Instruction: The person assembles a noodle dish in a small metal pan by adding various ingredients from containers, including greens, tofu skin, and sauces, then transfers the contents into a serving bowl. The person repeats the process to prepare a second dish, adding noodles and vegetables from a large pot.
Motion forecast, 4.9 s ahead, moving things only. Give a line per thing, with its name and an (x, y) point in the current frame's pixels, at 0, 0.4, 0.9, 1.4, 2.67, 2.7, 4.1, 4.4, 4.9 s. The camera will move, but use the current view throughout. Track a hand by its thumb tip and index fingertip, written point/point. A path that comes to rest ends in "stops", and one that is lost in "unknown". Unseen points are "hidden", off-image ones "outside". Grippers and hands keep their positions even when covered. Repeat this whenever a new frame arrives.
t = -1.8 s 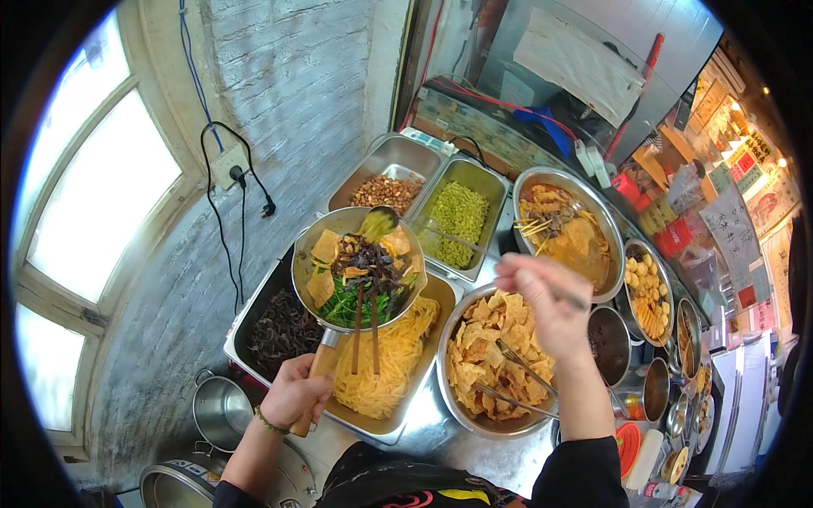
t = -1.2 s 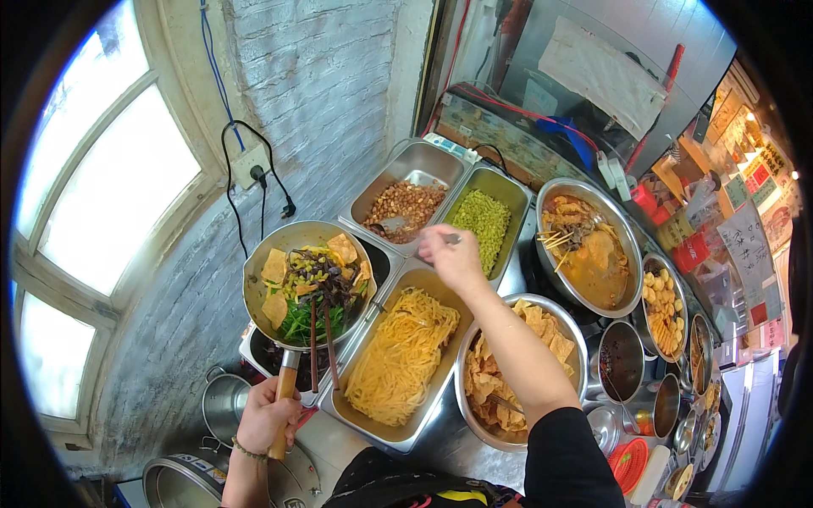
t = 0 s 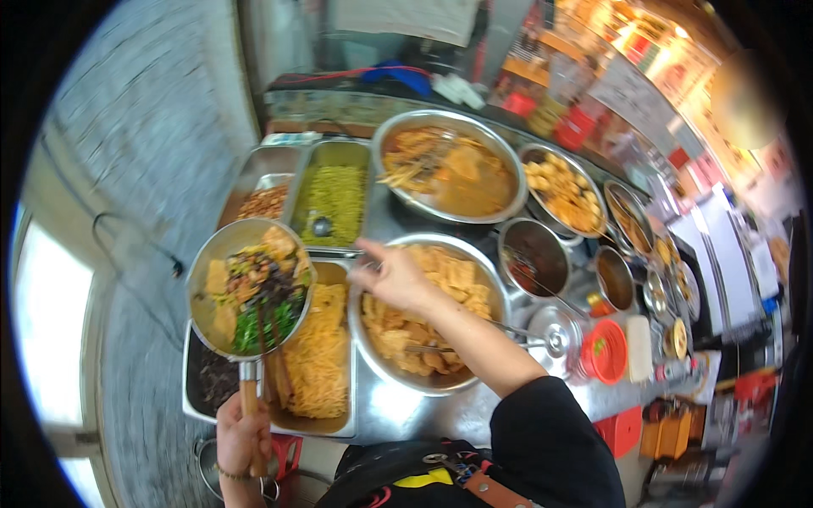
small metal pan with wooden handle: (250, 290) (312, 293) (459, 315) (465, 301) (498, 287) (504, 286) (583, 289) (594, 288) (608, 289)
pair of brown wooden chopsticks: (273, 356) (328, 364) (470, 378) (477, 362) (502, 347) (507, 343) (575, 334) (586, 331) (599, 330)
long steel chili oil ladle: (540, 282) (540, 282) (554, 267) (583, 294) (629, 263) (636, 260) hidden hidden hidden
long steel sauce ladle: hidden (614, 294) (614, 294) (614, 294) hidden hidden (627, 298) (656, 284) (677, 300)
left hand: (261, 415)/(263, 408) (313, 435)/(314, 427) (451, 441)/(451, 432) (463, 420)/(463, 412) (482, 405)/(482, 397) (485, 403)/(485, 396) (551, 373)/(550, 369) (561, 364)/(559, 361) (575, 357)/(572, 356)
right hand: (355, 270)/(360, 249) (554, 298)/(570, 276) (564, 264)/(563, 259) (580, 298)/(577, 300) (653, 258)/(643, 260) (661, 256)/(650, 257) (645, 292)/(638, 295) (680, 282)/(673, 285) (687, 320)/(686, 312)

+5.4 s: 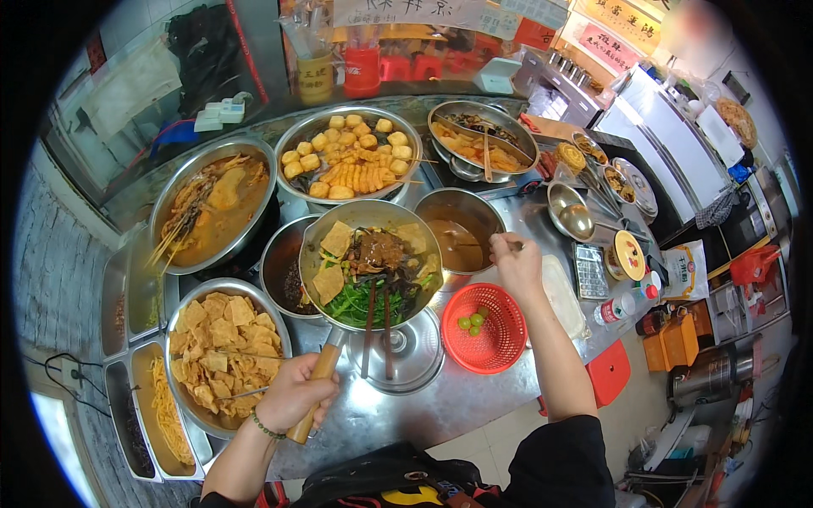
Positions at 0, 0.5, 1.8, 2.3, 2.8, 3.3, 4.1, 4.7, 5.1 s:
small metal pan with wooden handle: (370, 265) (369, 261) (319, 394) (329, 472) (327, 455) (328, 448) stops
pair of brown wooden chopsticks: (377, 329) (378, 322) (348, 457) (361, 484) (360, 457) (378, 445) (359, 452) (364, 444) (364, 472)
long steel sauce ladle: (489, 245) (529, 208) (455, 250) stops
left hand: (335, 388)/(337, 382) (337, 380)/(339, 375) outside/(326, 506) outside outside outside stops
right hand: (496, 239)/(495, 244) (571, 183)/(563, 193) (458, 384)/(459, 326) (363, 486)/(358, 478) (362, 460)/(361, 453) (377, 443)/(373, 434) (365, 462)/(360, 453) (367, 447)/(362, 440) (366, 479)/(359, 473)

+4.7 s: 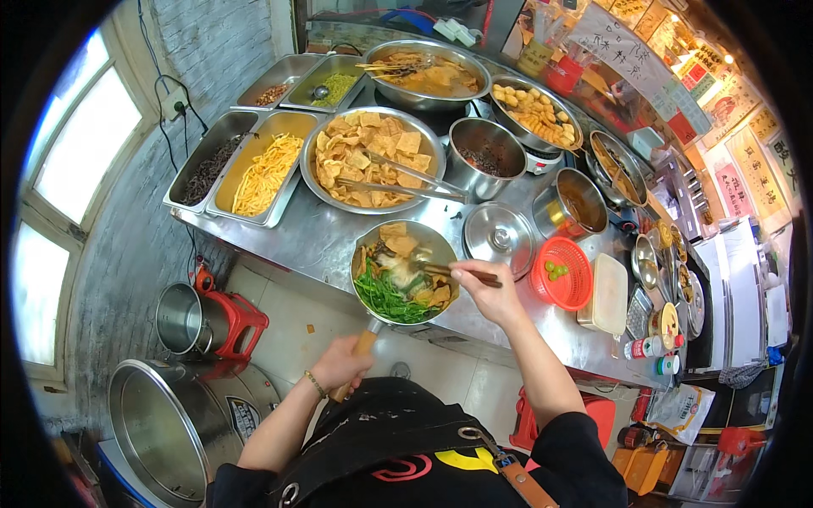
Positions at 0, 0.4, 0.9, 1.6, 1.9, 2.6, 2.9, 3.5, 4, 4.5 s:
pair of brown wooden chopsticks: (455, 272) (436, 296) (431, 287) (424, 304) (426, 292) (433, 291) (457, 282) (441, 266) (464, 261) (421, 290)
right hand: (457, 273)/(454, 268) (434, 302)/(429, 296) (429, 284)/(428, 278) (428, 302)/(425, 295) (432, 293)/(428, 285) (433, 291)/(430, 287) (457, 286)/(452, 280) (440, 271)/(438, 265) (474, 246)/(469, 250) (428, 291)/(427, 286)

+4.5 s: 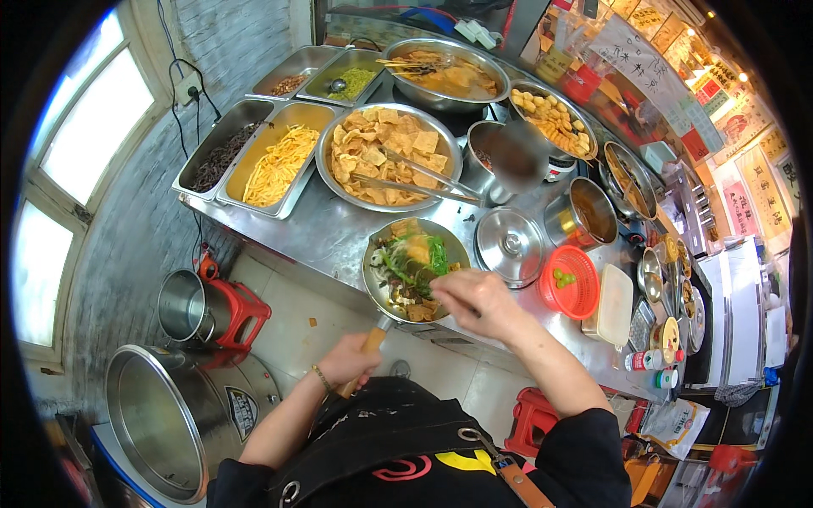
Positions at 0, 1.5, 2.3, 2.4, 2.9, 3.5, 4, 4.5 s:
pair of brown wooden chopsticks: (434, 291) (457, 267) (460, 283) (462, 280) (429, 300) (456, 299) (466, 269) (484, 249)
right hand: (441, 292)/(441, 287) (462, 266)/(460, 262) (454, 283)/(452, 280) (461, 273)/(456, 274) (426, 303)/(424, 295) (453, 295)/(451, 293) (470, 265)/(465, 263) (490, 242)/(487, 244)

